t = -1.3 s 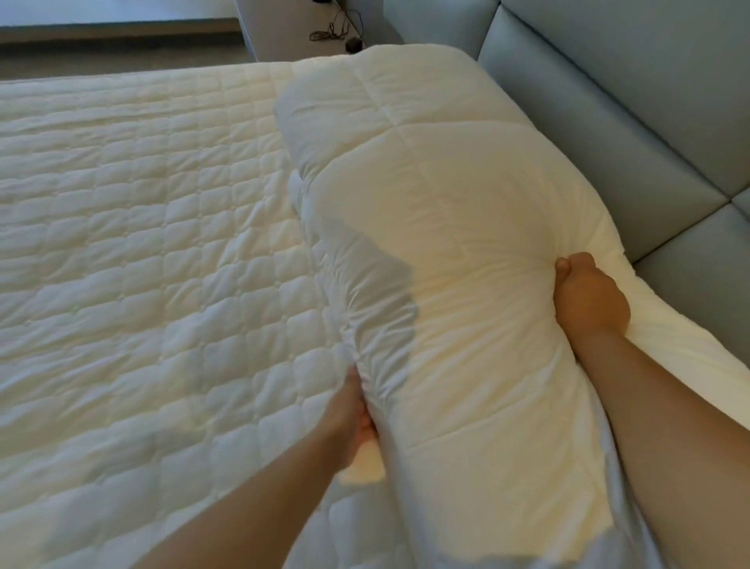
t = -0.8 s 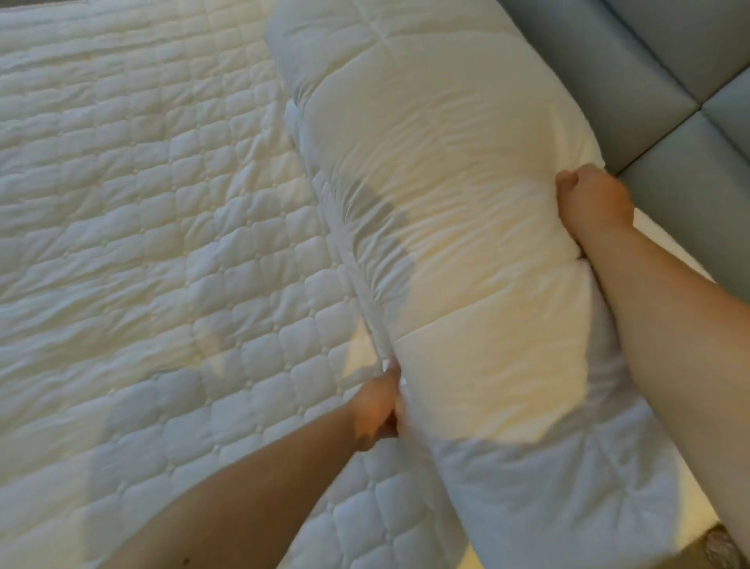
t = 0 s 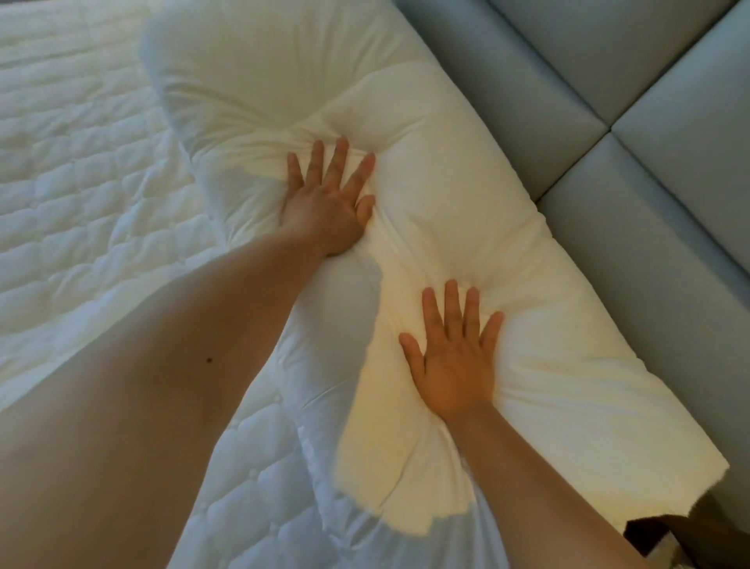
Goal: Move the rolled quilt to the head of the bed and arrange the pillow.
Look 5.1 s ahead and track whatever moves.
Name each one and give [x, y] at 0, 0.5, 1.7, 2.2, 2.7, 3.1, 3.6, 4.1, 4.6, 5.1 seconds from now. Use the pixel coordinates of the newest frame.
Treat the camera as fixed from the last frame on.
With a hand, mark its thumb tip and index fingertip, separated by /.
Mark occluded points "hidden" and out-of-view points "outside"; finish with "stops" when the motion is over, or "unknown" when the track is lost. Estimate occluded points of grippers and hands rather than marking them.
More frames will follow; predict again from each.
white pillow: hidden hidden outside outside outside outside hidden hidden [578, 94] [501, 246]
left hand: [368, 196]/[364, 155] [336, 207]/[330, 163] unknown
right hand: [409, 332]/[431, 292] [418, 336]/[439, 286] outside outside outside outside unknown

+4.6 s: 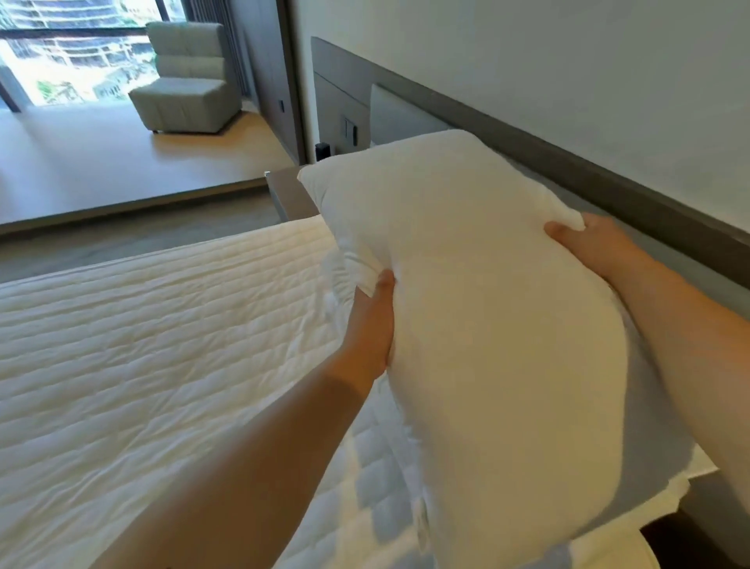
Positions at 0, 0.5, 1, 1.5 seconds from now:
white pillow: [492, 317] [501, 350] [494, 340] [505, 322]
left hand: [393, 263]/[388, 266] [428, 340]/[424, 351] [430, 349]/[430, 356] [472, 262]/[462, 236]
right hand: [548, 223]/[558, 222] [564, 303]/[572, 320] [567, 313]/[579, 329] [511, 333]/[535, 311]

